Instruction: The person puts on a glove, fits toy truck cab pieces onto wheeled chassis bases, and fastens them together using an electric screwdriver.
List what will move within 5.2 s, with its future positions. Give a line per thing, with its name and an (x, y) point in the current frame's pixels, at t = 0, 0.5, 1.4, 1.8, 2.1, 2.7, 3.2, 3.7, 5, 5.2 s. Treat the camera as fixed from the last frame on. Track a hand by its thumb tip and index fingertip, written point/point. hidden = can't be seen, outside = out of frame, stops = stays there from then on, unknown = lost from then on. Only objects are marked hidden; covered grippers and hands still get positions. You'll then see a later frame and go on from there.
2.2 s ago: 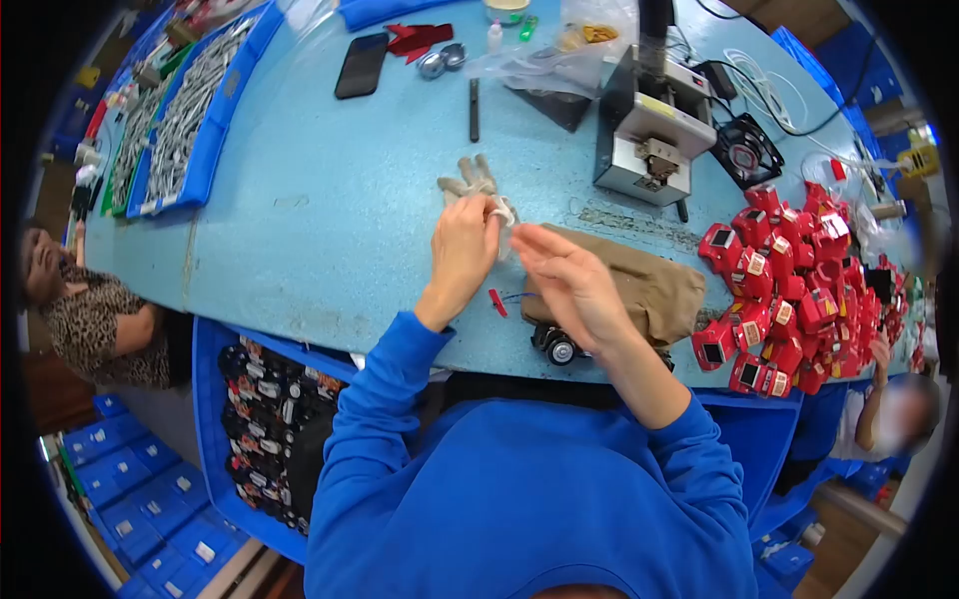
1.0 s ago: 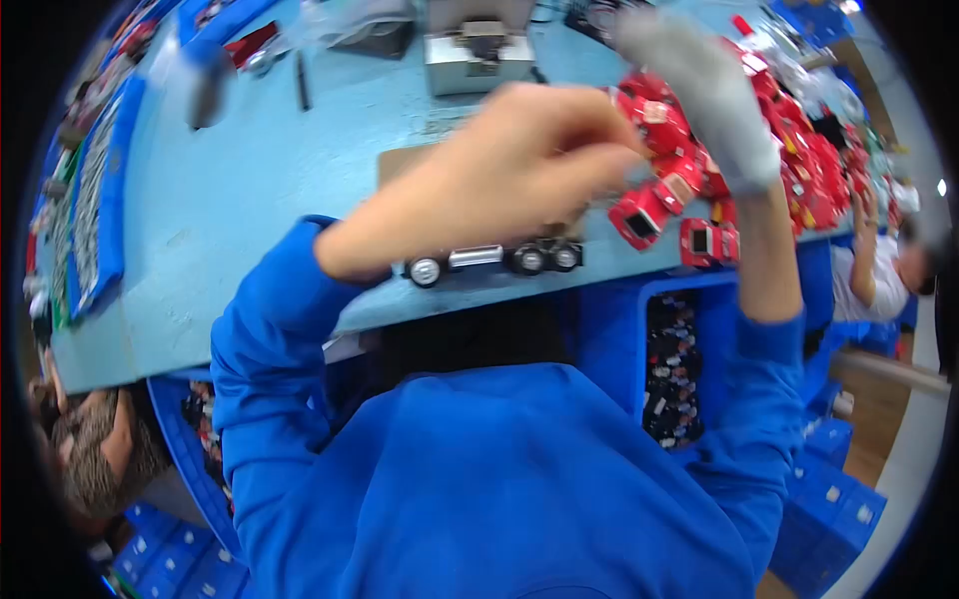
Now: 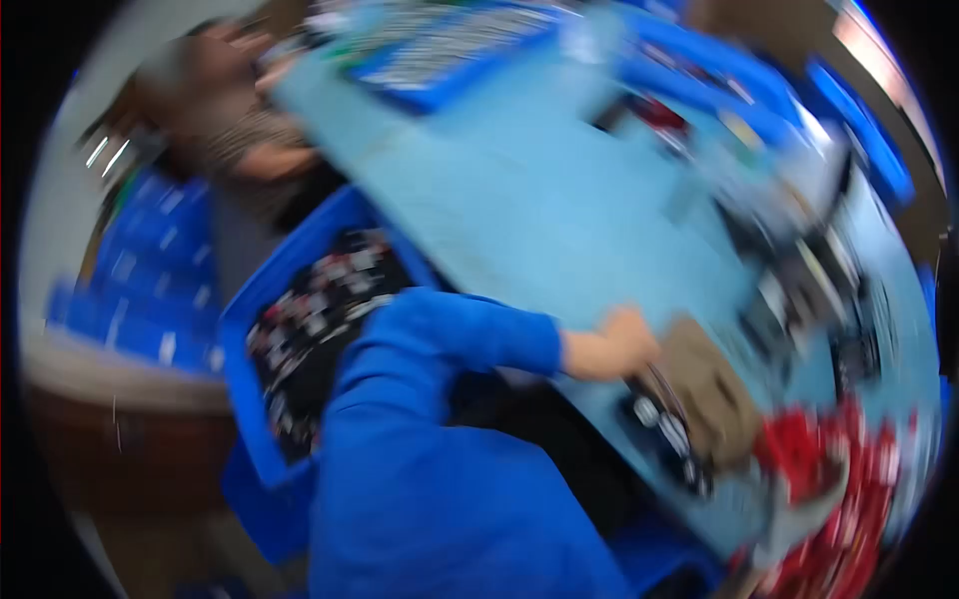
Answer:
black electric screwdriver: (832, 202) (832, 202) (837, 199) (840, 198) (911, 273) (882, 385) (853, 448) (870, 405) (807, 424) (803, 423)
red toy truck cab: (794, 449) (750, 414) (747, 428) (748, 427) (750, 425) (750, 426) (757, 422) stops
left hand: (628, 358)/(626, 354) (642, 336)/(640, 331) (724, 397)/(723, 394) (724, 395)/(726, 393) (727, 393)/(728, 390) (724, 394)/(727, 394) (725, 391)/(732, 389) (717, 394)/(725, 395) (721, 401)/(730, 396) (720, 401)/(731, 396)
right hand: (787, 470)/(841, 452) (744, 442)/(802, 406) (845, 336)/(861, 323) (820, 188)/(849, 198) unknown

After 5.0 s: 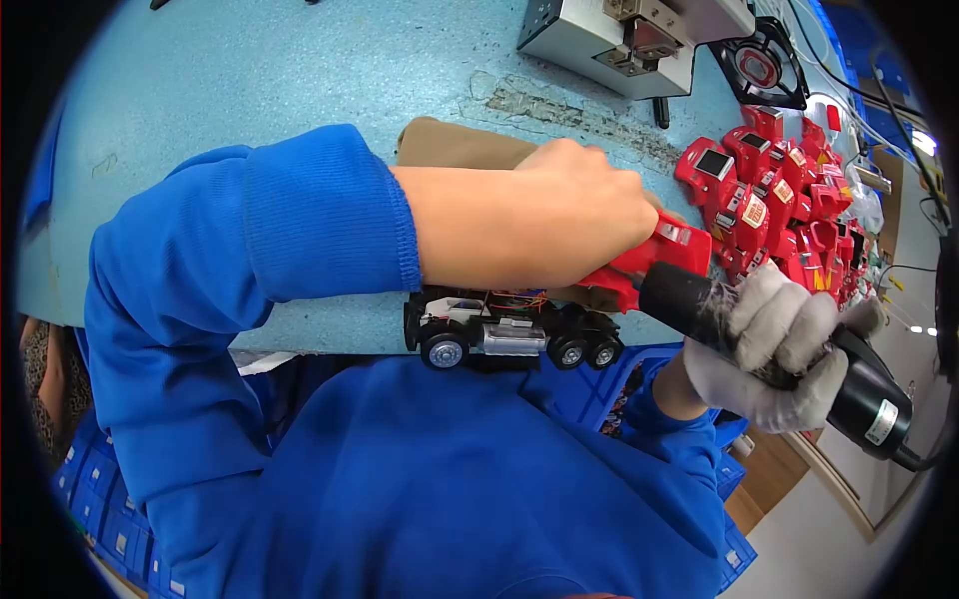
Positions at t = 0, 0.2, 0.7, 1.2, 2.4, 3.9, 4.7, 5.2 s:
black electric screwdriver: (772, 347) (766, 339) (745, 383) (880, 160) (794, 301) (663, 289) stops
red toy truck cab: (652, 258) (648, 255) (604, 262) (618, 259) (599, 263) (593, 558) (70, 326) (70, 326)
black wheeled truck chassis: (512, 332) (512, 332) (512, 332) (512, 332) (512, 332) (425, 278) hidden hidden
red toy truck cab: hidden hidden hidden hidden hidden (764, 464) (726, 344) (723, 441)
left hand: (568, 248)/(582, 230) (567, 249)/(584, 228) (563, 252)/(608, 223) (546, 262)/(577, 191) (544, 263)/(578, 195) (457, 484)/(538, 449) (343, 242)/(428, 187) (682, 471)/(730, 434)
right hand: (828, 388)/(883, 283) (814, 373)/(874, 268) (761, 409)/(815, 362) (919, 161)/(898, 132) (836, 308)/(874, 247) (497, 375)/(514, 389) (728, 360)/(764, 352) (655, 461)/(722, 423)

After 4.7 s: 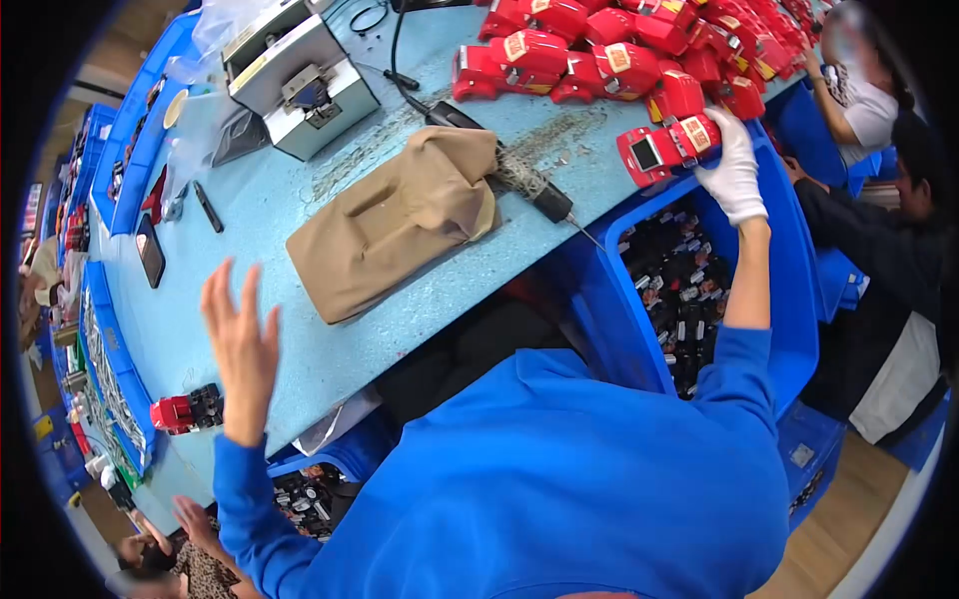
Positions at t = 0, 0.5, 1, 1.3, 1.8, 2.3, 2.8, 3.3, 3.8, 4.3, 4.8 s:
black electric screwdriver: (509, 168) (509, 168) (509, 168) (509, 168) (509, 168) (509, 168) (509, 168) (494, 123) outside (215, 69) outside
red toy truck cab: (670, 147) (649, 219) (403, 181) (388, 192) (388, 192) (388, 192) (388, 192) (396, 185) (437, 180) (441, 174) (439, 169)
black wheeled truck chassis: hidden hidden hidden (716, 327) (620, 306) (489, 350) (442, 284) (448, 292) stops
left hand: (266, 314)/(253, 266) (660, 297)/(661, 206) (399, 216)/(370, 132) (410, 207)/(368, 119) (542, 258)/(558, 239) (405, 335)/(409, 312) (285, 280)/(277, 263) (334, 219)/(329, 202) (362, 235)/(355, 220) (365, 229)/(360, 206) (364, 221)/(360, 206)
right hand: (702, 158)/(709, 112) (652, 314)/(681, 209) (675, 326)/(710, 309) (710, 322)/(722, 324) (634, 320)/(610, 279) (439, 355)/(414, 357) (435, 254)/(417, 228) (505, 162)/(490, 118) outside (190, 44)/(210, 51) outside

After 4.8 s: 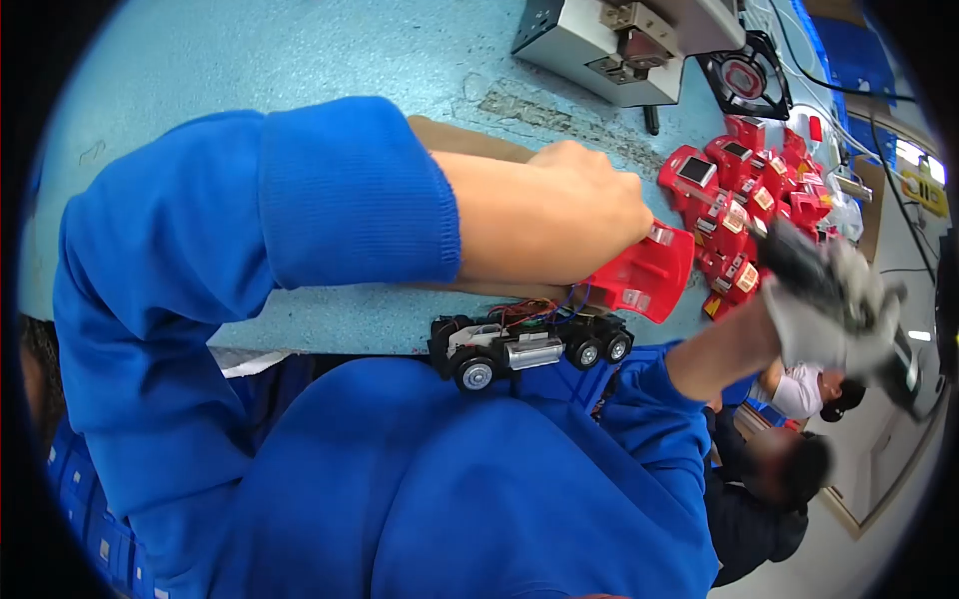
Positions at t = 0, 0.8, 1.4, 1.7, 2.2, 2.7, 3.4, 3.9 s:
black electric screwdriver: (836, 299) (811, 90) (756, 352) (740, 337) (708, 378) (803, 33) (783, 311) (768, 306)
red toy truck cab: (644, 270) (643, 270) (648, 265) (652, 258) (588, 251) (603, 254) (590, 259) (581, 262)
left hand: (568, 251)/(576, 228) (559, 255)/(572, 238) (561, 262)/(574, 237) (561, 256)/(574, 239) (523, 290)/(589, 189) (553, 278)/(578, 195) stops
right hand: (887, 303)/(883, 283) (836, 49)/(808, 39) (812, 381)/(877, 293) (780, 368)/(840, 264) (709, 396)/(763, 362) unknown

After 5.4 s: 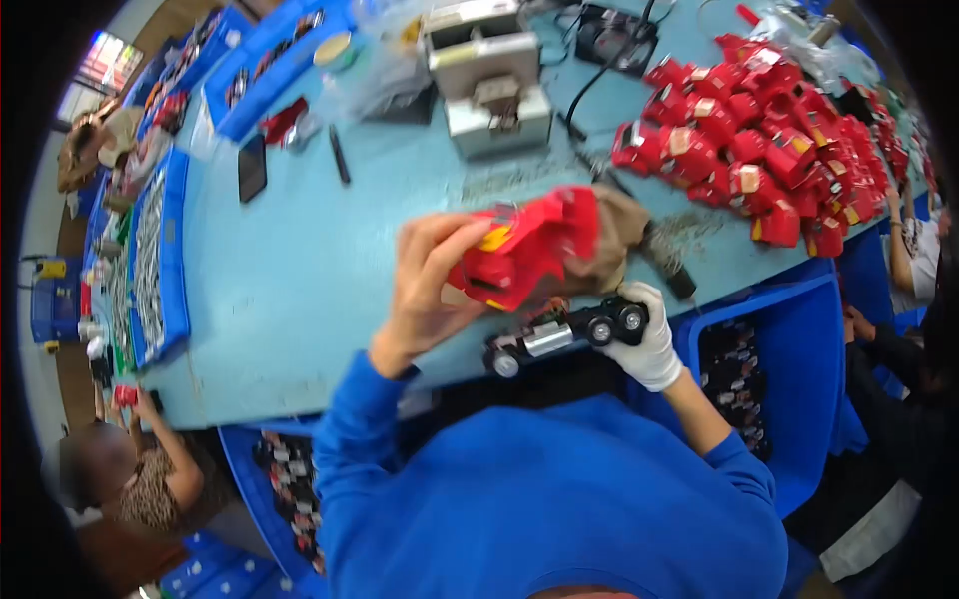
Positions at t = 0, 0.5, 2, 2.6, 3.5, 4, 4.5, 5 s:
black electric screwdriver: (647, 240) (647, 240) (647, 240) (647, 240) (647, 240) (647, 240) (650, 228) (755, 137)
red toy truck cab: (521, 249) (282, 339) (189, 315) (189, 315) (189, 315) hidden hidden hidden
black wheeled truck chassis: (566, 335) (355, 363) (224, 324) (224, 324) (224, 324) hidden hidden hidden
red toy truck cab: hidden hidden (563, 193) (556, 226) (556, 226) (556, 226) (556, 226) (578, 226)
black wheeled truck chassis: hidden hidden hidden (742, 481) (566, 373) (558, 328) stops
left hand: (492, 287)/(487, 225) (325, 355)/(323, 336) (573, 227)/(552, 171) (576, 274)/(603, 166) (473, 232)/(475, 230) (428, 268)/(425, 261) (481, 277)/(483, 264) (521, 237)/(517, 232)
right hand: (605, 331)/(624, 296) (434, 401)/(405, 394) (725, 436)/(731, 453) (739, 478)/(733, 479) (602, 365)/(566, 341) (597, 321)/(590, 287) (645, 244)/(653, 202) (790, 92)/(765, 91)

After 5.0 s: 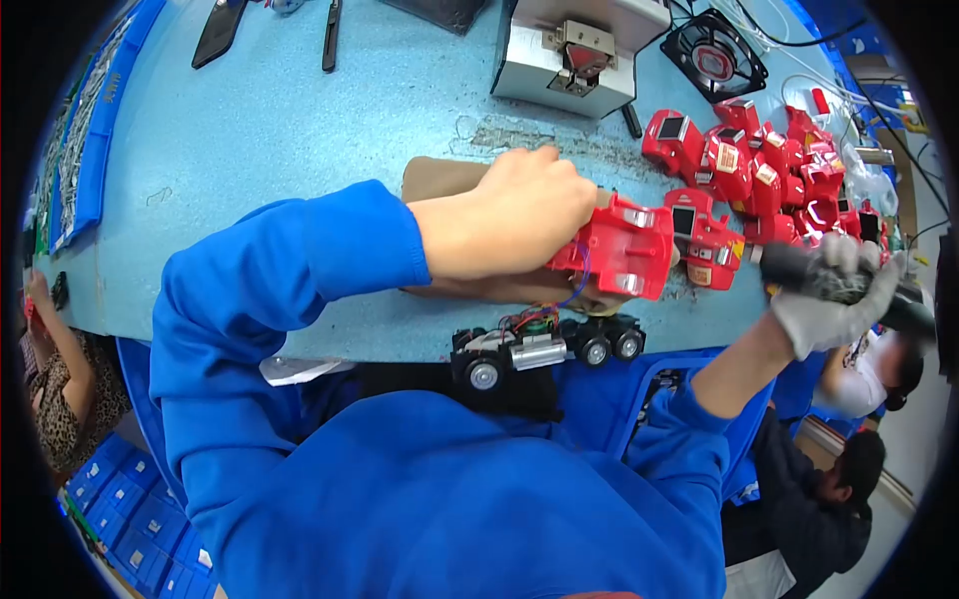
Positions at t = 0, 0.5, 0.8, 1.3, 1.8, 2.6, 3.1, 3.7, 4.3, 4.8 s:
black electric screwdriver: (839, 285) outside (664, 15) outside (734, 91) (702, 284) (637, 288) (737, 27) (730, 27) (715, 55)
red toy truck cab: (614, 247) (619, 245) (628, 247) (628, 242) (627, 249) (607, 255) (615, 244) (583, 242) stops
left hand: (544, 231)/(542, 225) (561, 241)/(557, 211) (542, 238)/(549, 222) (535, 241)/(549, 226) (565, 259)/(563, 215) (557, 253)/(553, 222) (552, 252)/(551, 224) (529, 264)/(545, 186) stops
right hand: (891, 281)/(872, 258) outside outside outside (710, 45)/(716, 45) (733, 289)/(809, 178) (643, 275)/(726, 185) outside outside (704, 3)/(684, 4)

